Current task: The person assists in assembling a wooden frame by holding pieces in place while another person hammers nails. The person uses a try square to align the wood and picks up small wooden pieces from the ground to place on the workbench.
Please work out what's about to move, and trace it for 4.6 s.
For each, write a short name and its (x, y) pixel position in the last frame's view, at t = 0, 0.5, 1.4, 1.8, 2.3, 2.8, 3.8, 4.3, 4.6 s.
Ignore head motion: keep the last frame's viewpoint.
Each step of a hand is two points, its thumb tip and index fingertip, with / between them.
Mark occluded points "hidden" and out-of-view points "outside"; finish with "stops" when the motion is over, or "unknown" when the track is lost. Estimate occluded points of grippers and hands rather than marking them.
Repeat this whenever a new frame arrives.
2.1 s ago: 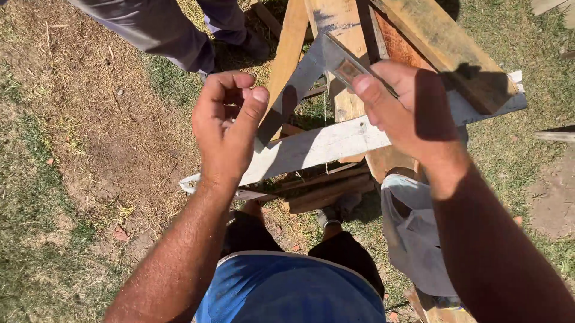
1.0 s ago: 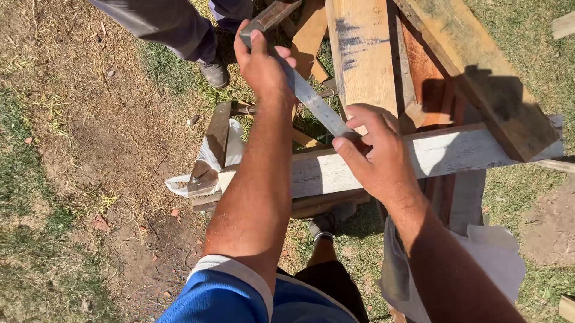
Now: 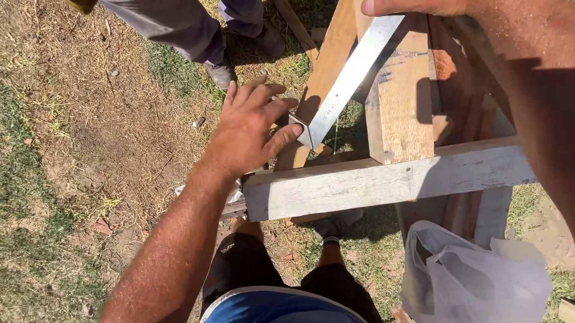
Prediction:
metal try square: (341, 92) (358, 92) (363, 108) (361, 111) (361, 107) (362, 109) (364, 115) (361, 114) (362, 109)
left hand: (294, 126)/(286, 104) (327, 150)/(320, 145) (343, 156)/(351, 149) (343, 155)/(352, 149) (346, 155)/(353, 147) (349, 155)/(349, 151) (346, 158)/(349, 149) (375, 184)/(355, 144) (384, 202)/(354, 148)

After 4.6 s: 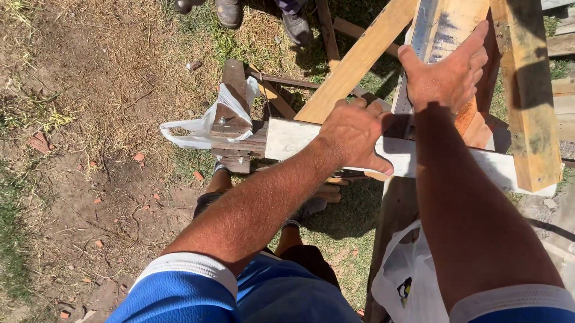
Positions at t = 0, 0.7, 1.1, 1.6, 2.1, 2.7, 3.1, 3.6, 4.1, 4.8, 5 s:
metal try square: (404, 86) (418, 47) (415, 78) (416, 80) (415, 90) (408, 96) (409, 95) (412, 88) (417, 80) (422, 74) (424, 83)
left hand: (394, 176)/(379, 123) (392, 183)/(383, 118) (390, 184)/(386, 121) (383, 184)/(380, 122) (391, 185)/(377, 123) (380, 165)/(376, 121) (383, 166)/(377, 121) (379, 166)/(376, 121) (384, 165)/(382, 116) stops
right hand: (403, 48)/(488, 25) (401, 45)/(489, 25) (473, 102)/(507, 87) (359, 260)/(359, 263) (367, 238)/(368, 236) (362, 240)/(363, 239) (356, 245)/(356, 242) (325, 272)/(323, 269) (331, 263)/(329, 261) (313, 269)/(312, 265) (318, 281)/(317, 279)

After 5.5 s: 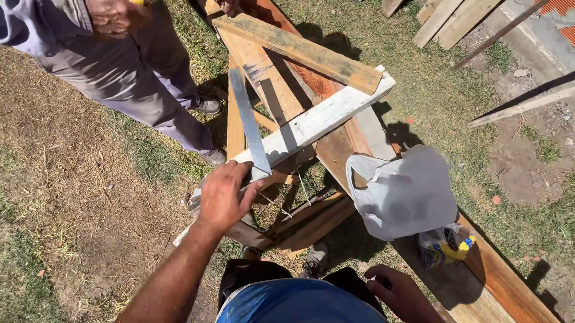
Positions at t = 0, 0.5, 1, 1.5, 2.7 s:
metal try square: (251, 131) (434, 318) outside outside outside
left hand: (261, 181)/(249, 168) outside (432, 314)/(467, 284) outside/(345, 310) outside
right hand: (369, 284)/(367, 280) outside outside outside outside

